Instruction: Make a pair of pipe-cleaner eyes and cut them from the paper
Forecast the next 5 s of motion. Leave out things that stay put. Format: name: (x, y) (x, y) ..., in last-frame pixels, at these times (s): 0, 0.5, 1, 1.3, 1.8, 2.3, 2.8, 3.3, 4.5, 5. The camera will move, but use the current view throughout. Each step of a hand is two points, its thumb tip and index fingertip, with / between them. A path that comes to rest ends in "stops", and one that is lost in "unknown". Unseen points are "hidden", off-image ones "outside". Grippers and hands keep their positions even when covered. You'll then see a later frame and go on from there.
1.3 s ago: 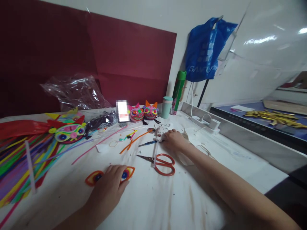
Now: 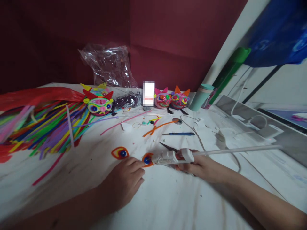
white hot glue gun: (177, 157) (176, 157) (176, 157) (177, 157) (177, 158) (182, 153) (220, 112) (200, 129) (201, 132) (201, 132)
right hand: (179, 166)/(179, 171) (178, 166)/(180, 171) (178, 166)/(181, 172) (179, 166)/(181, 172) (178, 166)/(182, 172) (183, 163)/(183, 169) (213, 123)/(209, 120) (204, 135)/(204, 131) (166, 140)/(164, 142) (158, 143)/(161, 146)

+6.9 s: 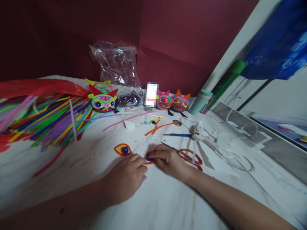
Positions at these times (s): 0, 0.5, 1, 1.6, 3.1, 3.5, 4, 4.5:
orange and yellow pipe-cleaner eye: (123, 149) (123, 149) (124, 151) (124, 154) (120, 191) stops
orange and yellow pipe-cleaner eye: (149, 158) (149, 158) (150, 159) (154, 152) (142, 149) (133, 138) (128, 144) (130, 150)
left hand: (146, 174)/(144, 177) (146, 174)/(144, 177) (132, 152)/(136, 155) (123, 157)/(123, 153) (135, 148)/(131, 149) (128, 140)/(124, 142) (120, 139)/(119, 140) (121, 138)/(123, 137)
right hand: (154, 157)/(147, 160) (153, 159)/(147, 162) (156, 158)/(149, 148) (155, 153)/(154, 146) (142, 158)/(144, 159) (152, 143)/(153, 152) (170, 129)/(170, 136) (170, 132)/(165, 133)

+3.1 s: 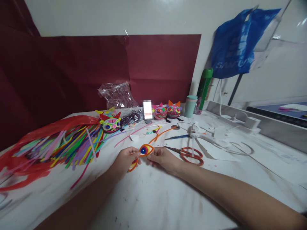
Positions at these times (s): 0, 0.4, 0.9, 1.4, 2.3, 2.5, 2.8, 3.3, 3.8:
orange and yellow pipe-cleaner eye: (146, 150) (138, 144) (135, 151) (137, 154) stops
orange pipe cleaner: (158, 136) (158, 136) (158, 136) (158, 136) (155, 130) (155, 130) (145, 133) (136, 146) (141, 149)
left hand: (141, 152)/(139, 154) (135, 147)/(133, 150) (129, 148)/(129, 150) (130, 147)/(131, 147) (137, 154)/(140, 158) (136, 153)/(139, 158) (136, 150)/(137, 150) (136, 154)/(138, 156) (133, 154)/(132, 156)
right hand: (147, 156)/(150, 159) (153, 144)/(156, 153) (165, 132)/(168, 138) (168, 135)/(165, 137) (156, 132)/(155, 129) (154, 131)/(154, 129) (146, 135)/(148, 139) (139, 149)/(142, 154) (143, 148)/(145, 152)

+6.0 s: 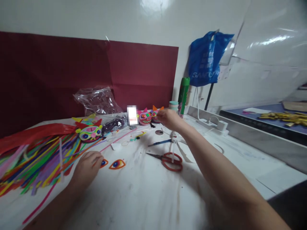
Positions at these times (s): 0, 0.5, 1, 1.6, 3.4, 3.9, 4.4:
left hand: (103, 158)/(103, 160) (98, 158)/(99, 162) (102, 161)/(104, 164) (105, 163)/(106, 167) stops
right hand: (158, 119)/(158, 122) (126, 148)/(129, 146) unknown

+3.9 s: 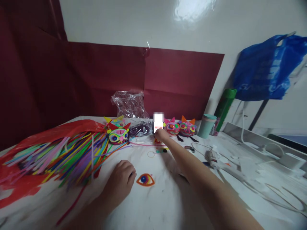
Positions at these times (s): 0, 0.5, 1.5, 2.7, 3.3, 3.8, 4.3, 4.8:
pink pipe cleaner: (149, 146) (149, 146) (144, 146) (143, 139) stops
right hand: (153, 135)/(154, 133) (149, 135)/(149, 132) (157, 151)/(157, 148) (159, 144)/(159, 141) (155, 144)/(155, 141) (154, 144)/(153, 141) (153, 144)/(153, 141) (149, 143)/(149, 140)

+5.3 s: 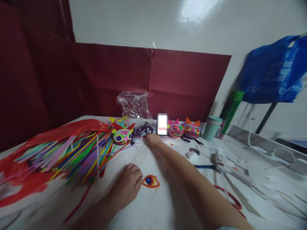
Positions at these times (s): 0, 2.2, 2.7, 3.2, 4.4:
right hand: (145, 141)/(146, 138) (153, 148)/(152, 144) (165, 144)/(164, 141) unknown

